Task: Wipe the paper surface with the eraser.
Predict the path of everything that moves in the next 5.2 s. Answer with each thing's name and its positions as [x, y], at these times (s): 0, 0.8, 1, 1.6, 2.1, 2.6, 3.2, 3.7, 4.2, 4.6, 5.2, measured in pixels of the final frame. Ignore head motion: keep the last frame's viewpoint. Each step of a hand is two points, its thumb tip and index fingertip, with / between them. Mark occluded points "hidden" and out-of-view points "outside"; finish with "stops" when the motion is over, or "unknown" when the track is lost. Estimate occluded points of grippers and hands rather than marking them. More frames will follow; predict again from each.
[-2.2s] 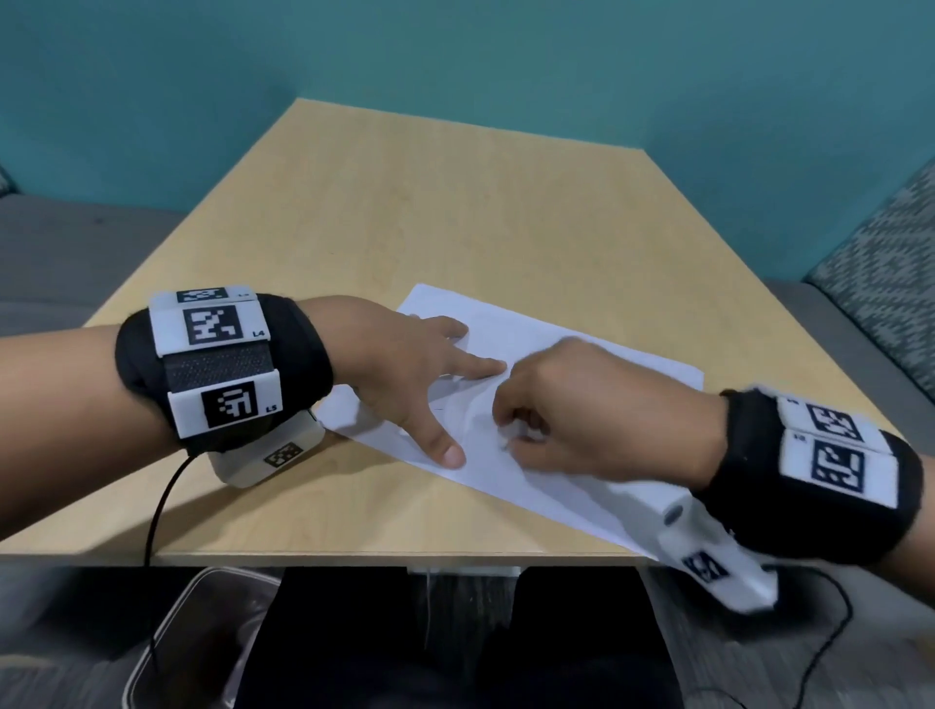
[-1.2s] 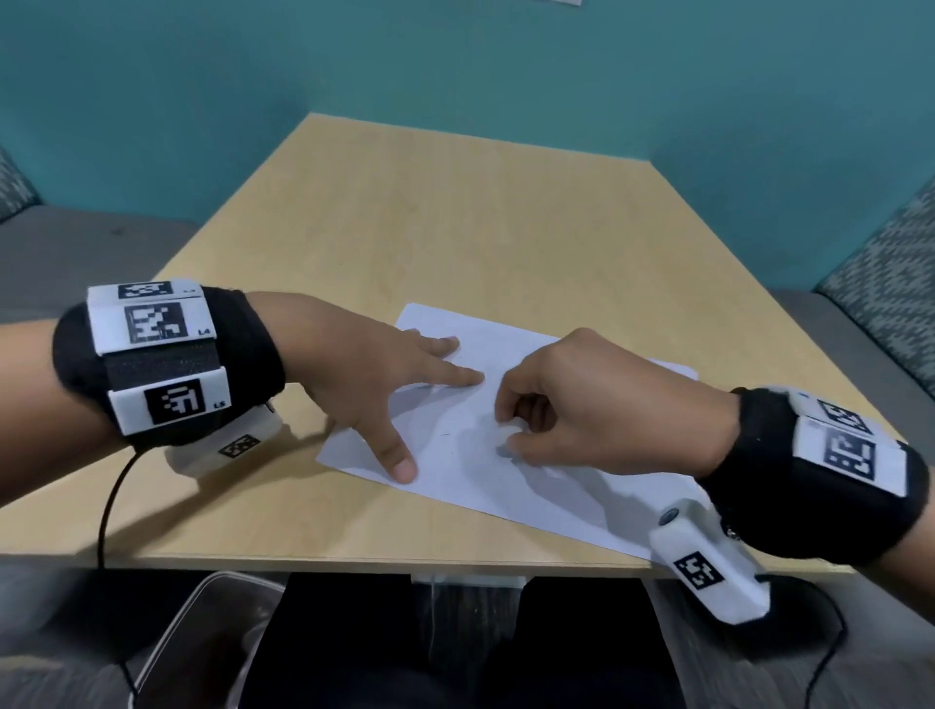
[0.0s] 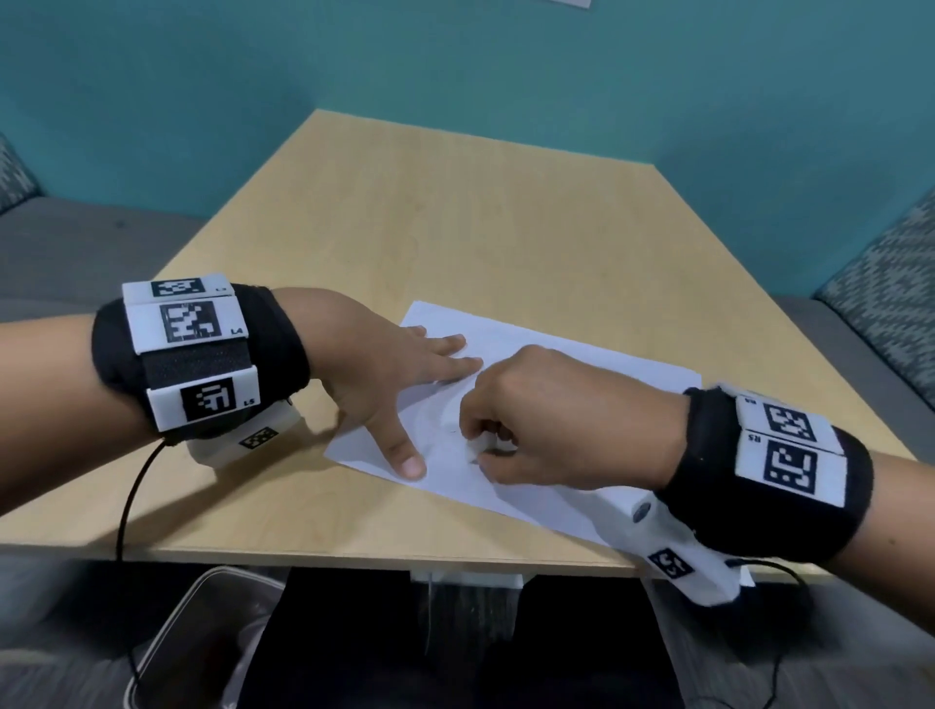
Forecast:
white sheet of paper: [523, 420] [547, 464] [535, 484] [546, 477] [546, 477] [546, 476] [566, 468] [558, 463] [558, 463] [558, 457] [559, 455]
small white eraser: [481, 444] [588, 479] [571, 509] [511, 428] [514, 410] [573, 463] [625, 475] [533, 446] [540, 444] [585, 442] [523, 469]
left hand: [415, 480]/[475, 360] [408, 387]/[458, 342] [446, 399]/[459, 376] [449, 491]/[489, 358] [450, 491]/[487, 356] [458, 492]/[482, 355] [485, 495]/[518, 377] [483, 510]/[523, 365] [481, 512]/[524, 367] [477, 515]/[510, 370] [459, 518]/[502, 363]
right hand: [485, 454]/[496, 452] [591, 487]/[583, 472] [569, 522]/[567, 501] [523, 432]/[509, 427] [517, 419]/[511, 410] [573, 471]/[566, 451] [628, 475]/[618, 462] [545, 451]/[540, 446] [549, 450]/[561, 446] [590, 445]/[578, 439] [526, 475]/[509, 459]

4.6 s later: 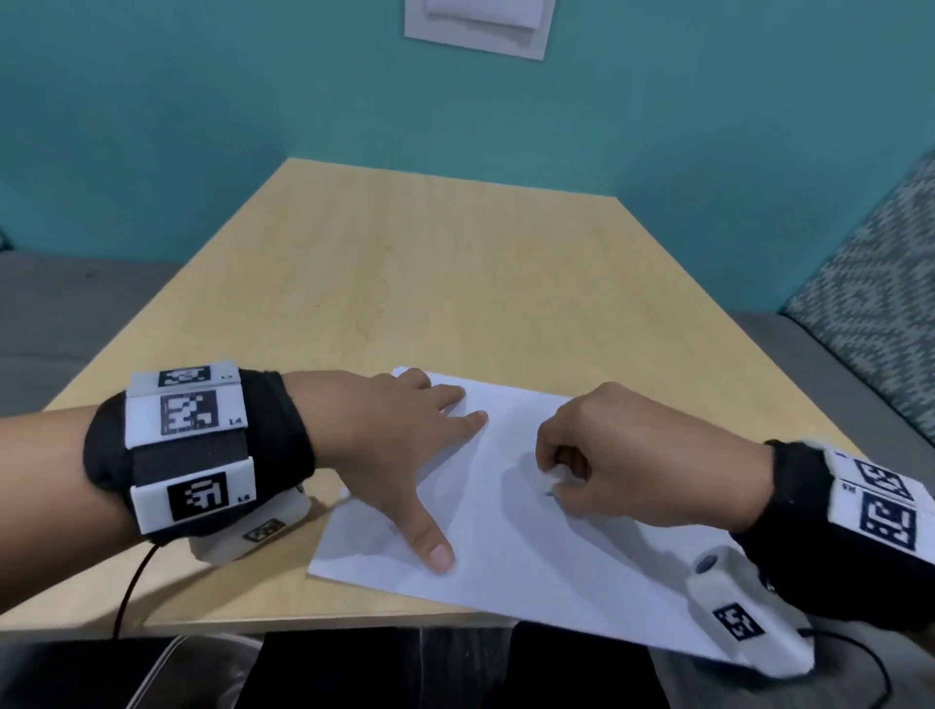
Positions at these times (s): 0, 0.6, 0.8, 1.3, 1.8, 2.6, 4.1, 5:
white sheet of paper: [529, 497] [530, 494] [530, 494] [530, 494] [530, 511] [456, 541] stops
small white eraser: [555, 479] [494, 512] [499, 461] [522, 441] [518, 429] [507, 427] [511, 452] [538, 468]
left hand: [449, 565]/[481, 409] [431, 568]/[473, 402] [430, 571]/[476, 404] [435, 565]/[470, 407] [456, 527]/[467, 388] [453, 530]/[467, 390] [459, 554]/[495, 399] [455, 551]/[487, 398]
right hand: [560, 482]/[549, 476] [497, 518]/[481, 503] [501, 466]/[495, 459] [521, 452]/[516, 433] [517, 437]/[510, 423] [513, 432]/[502, 423] [519, 461]/[504, 448] [544, 476]/[527, 464]

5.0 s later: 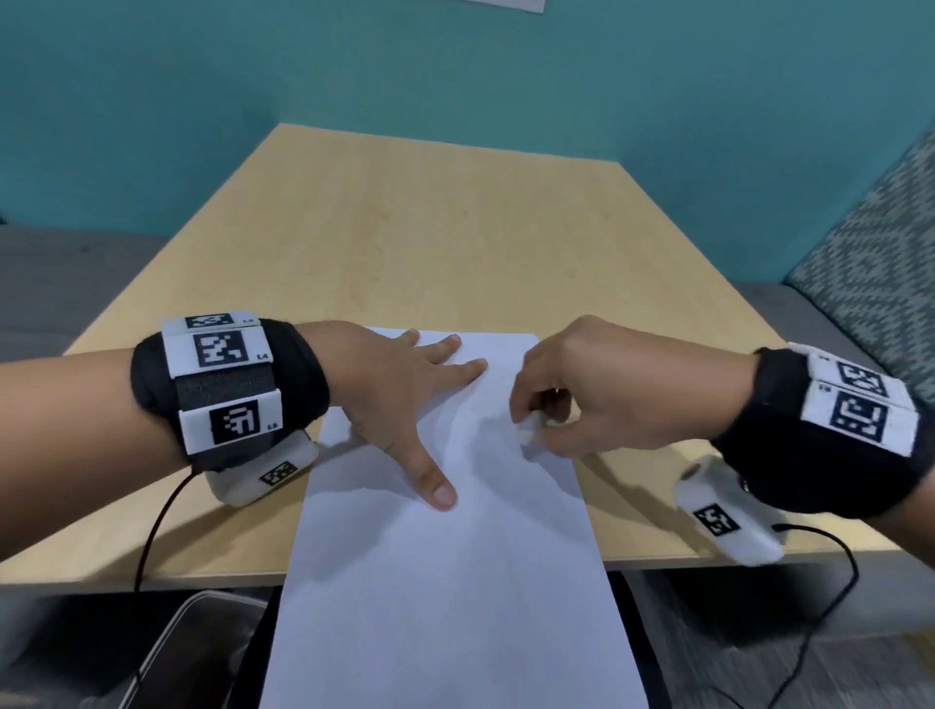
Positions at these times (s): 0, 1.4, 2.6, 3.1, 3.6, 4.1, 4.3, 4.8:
white sheet of paper: [447, 498] [473, 498] [437, 494] [418, 478] stops
small white eraser: [530, 428] [553, 447] [532, 440] [549, 396] [536, 396] [528, 431] [524, 392] [543, 381]
left hand: [448, 508]/[482, 362] [484, 498]/[457, 360] [453, 496]/[497, 355] [491, 492]/[510, 354] [491, 500]/[516, 361] [488, 502]/[519, 365] [490, 499]/[516, 361] [474, 417]/[475, 293]
right hand: [536, 436]/[520, 425] [548, 450]/[544, 434] [540, 440]/[531, 433] [552, 397]/[541, 388] [540, 400]/[525, 390] [535, 434]/[521, 424] [532, 396]/[521, 389] [550, 384]/[540, 378]

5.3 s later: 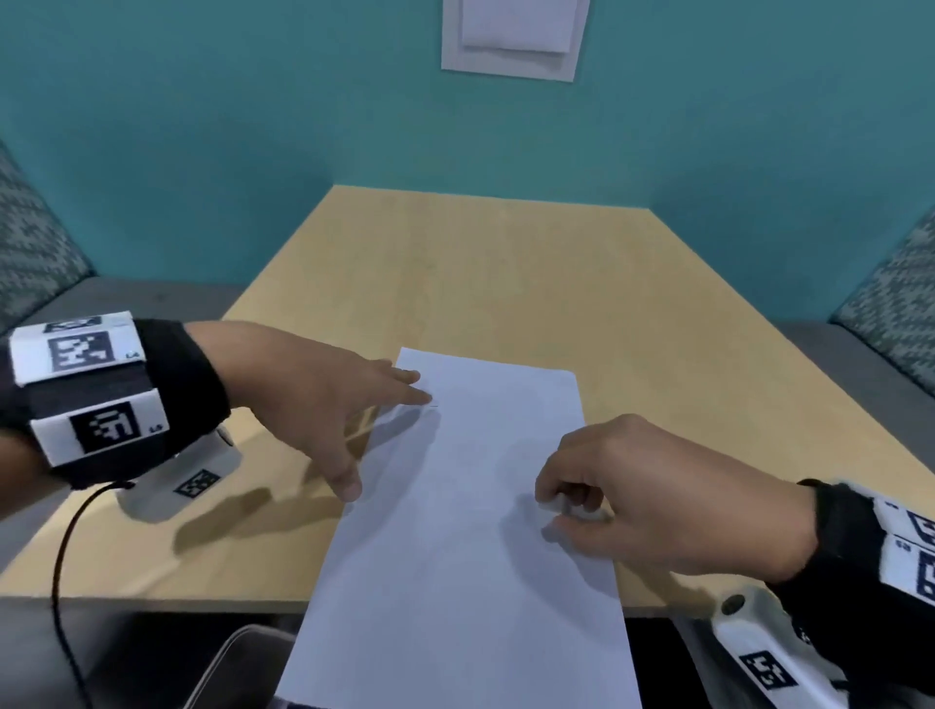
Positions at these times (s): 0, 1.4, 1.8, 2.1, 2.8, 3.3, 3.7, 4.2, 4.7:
white sheet of paper: [475, 500] [521, 475] [521, 475] [521, 475] [519, 486] [529, 487] stops
small white eraser: [557, 507] [447, 497] [446, 510] [446, 495] [543, 541] [496, 499] [468, 498] [472, 525] [476, 496]
left hand: [351, 494]/[425, 391] [418, 582]/[438, 410] [419, 584]/[440, 419] [419, 584]/[440, 424] [424, 588]/[440, 421] [434, 584]/[436, 408] stops
right hand: [549, 524]/[541, 507] [443, 503]/[435, 488] [448, 518]/[433, 501] [447, 504]/[441, 493] [541, 548]/[534, 533] [498, 507]/[491, 493] [467, 507]/[462, 495] [480, 528]/[475, 525] [478, 502]/[470, 489]

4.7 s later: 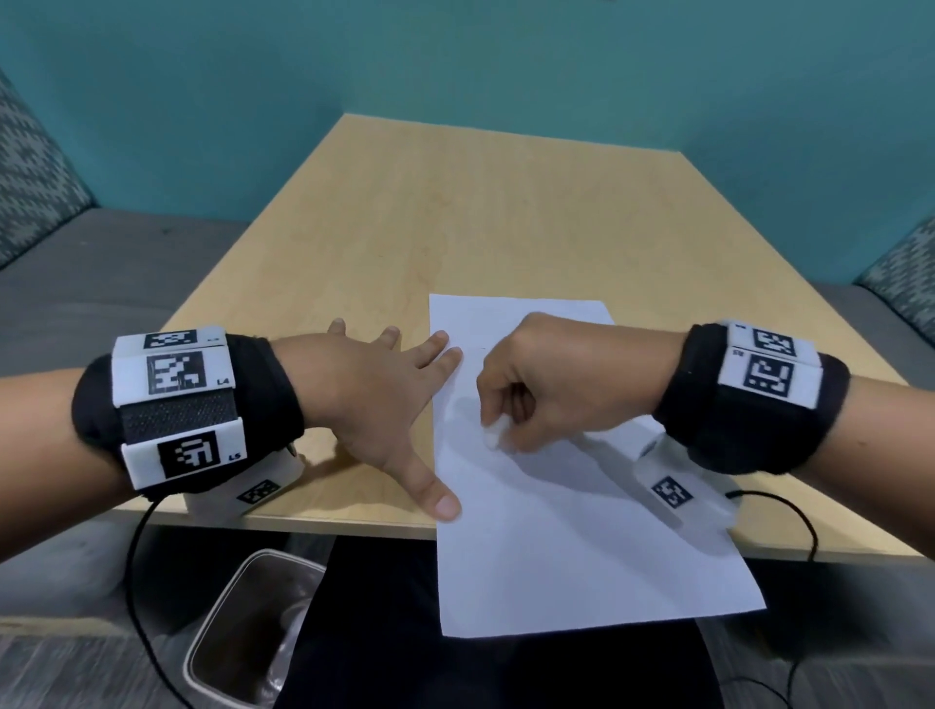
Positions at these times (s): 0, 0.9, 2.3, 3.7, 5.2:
white sheet of paper: [552, 422] [516, 417] [510, 426] [488, 430] [551, 451]
small white eraser: [497, 431] [596, 493] [542, 461] [560, 432] [587, 419]
left hand: [454, 517]/[455, 350] [477, 464]/[458, 386] [491, 525]/[518, 369] [511, 483]/[539, 351] [513, 511]/[530, 360]
right hand: [499, 437]/[491, 425] [592, 496]/[583, 481] [540, 464]/[530, 450] [563, 433]/[565, 435] [597, 422]/[583, 416]

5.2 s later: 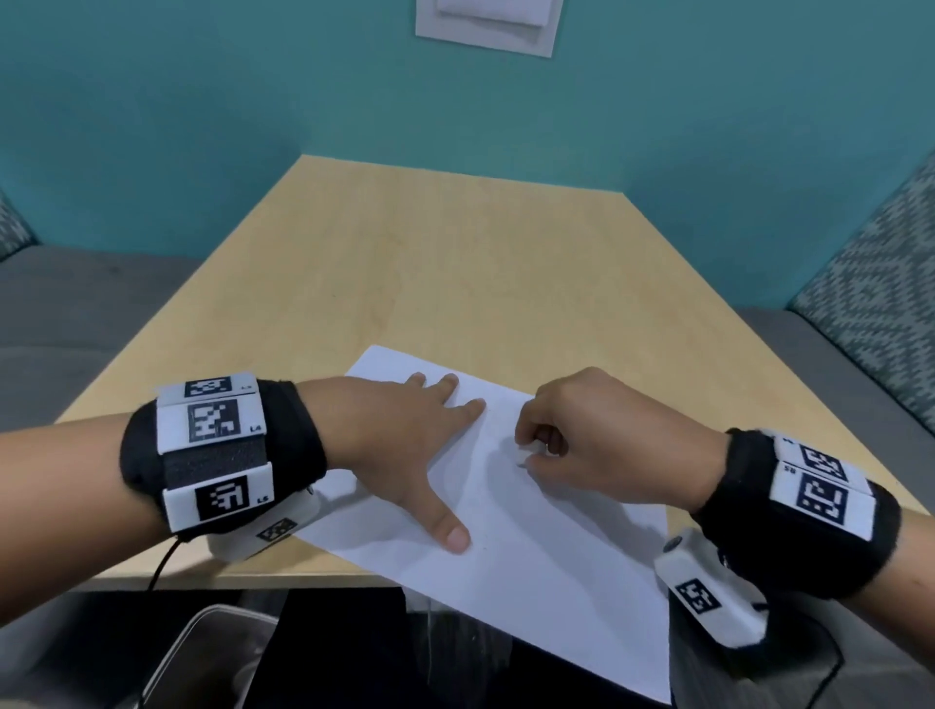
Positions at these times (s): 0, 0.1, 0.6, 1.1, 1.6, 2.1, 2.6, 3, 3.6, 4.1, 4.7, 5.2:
white sheet of paper: [497, 487] [497, 487] [497, 487] [474, 481] [465, 478] [465, 476] [465, 476] [460, 482] stops
small white eraser: [530, 453] [523, 471] [525, 465] [565, 479] [526, 459] [504, 438] [503, 438] [507, 431] [516, 434] [514, 440] [506, 445] [519, 447]
left hand: [459, 551]/[478, 396] [458, 551]/[479, 394] [455, 558]/[478, 393] [402, 495]/[472, 356] [435, 531]/[478, 382] [434, 533]/[479, 380] [432, 533]/[478, 382] [468, 544]/[480, 383] [468, 545]/[480, 382] [466, 545]/[480, 382] [466, 547]/[482, 385] [476, 566]/[506, 408]
right hand: [539, 456]/[528, 450] [532, 470]/[522, 470] [530, 472]/[524, 469] [570, 486]/[557, 474] [528, 469]/[520, 452] [508, 444]/[496, 440] [503, 437]/[497, 425] [508, 434]/[502, 420] [517, 439]/[511, 435] [512, 446]/[507, 434] [508, 449]/[503, 439] [520, 452]/[513, 446]

